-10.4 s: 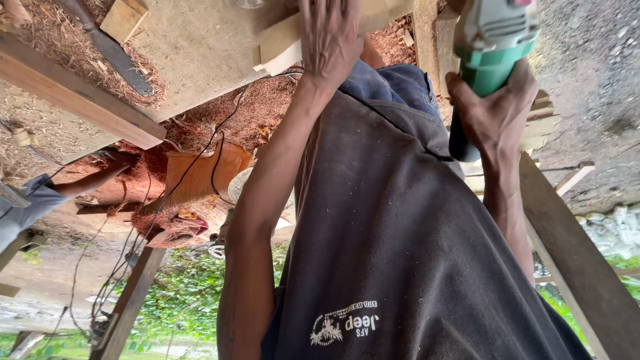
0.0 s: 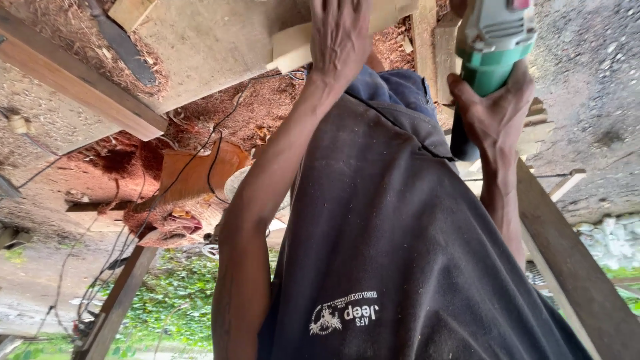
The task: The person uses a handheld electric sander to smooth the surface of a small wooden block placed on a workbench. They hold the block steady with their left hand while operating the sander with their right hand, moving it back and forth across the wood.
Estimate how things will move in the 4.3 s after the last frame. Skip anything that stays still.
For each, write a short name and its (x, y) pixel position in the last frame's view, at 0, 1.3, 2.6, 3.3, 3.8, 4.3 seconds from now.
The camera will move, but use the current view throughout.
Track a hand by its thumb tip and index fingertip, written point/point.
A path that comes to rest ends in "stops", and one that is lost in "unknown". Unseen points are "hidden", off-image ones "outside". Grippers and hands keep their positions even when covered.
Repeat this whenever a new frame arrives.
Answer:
green and gray electric sander: (490, 55) (469, 52) (444, 55) (461, 54) (457, 48) (452, 55)
right hand: (453, 75)/(485, 62) (437, 74)/(469, 53) (421, 78)/(451, 51) (429, 75)/(463, 54) (430, 73)/(461, 47) (428, 80)/(459, 61)

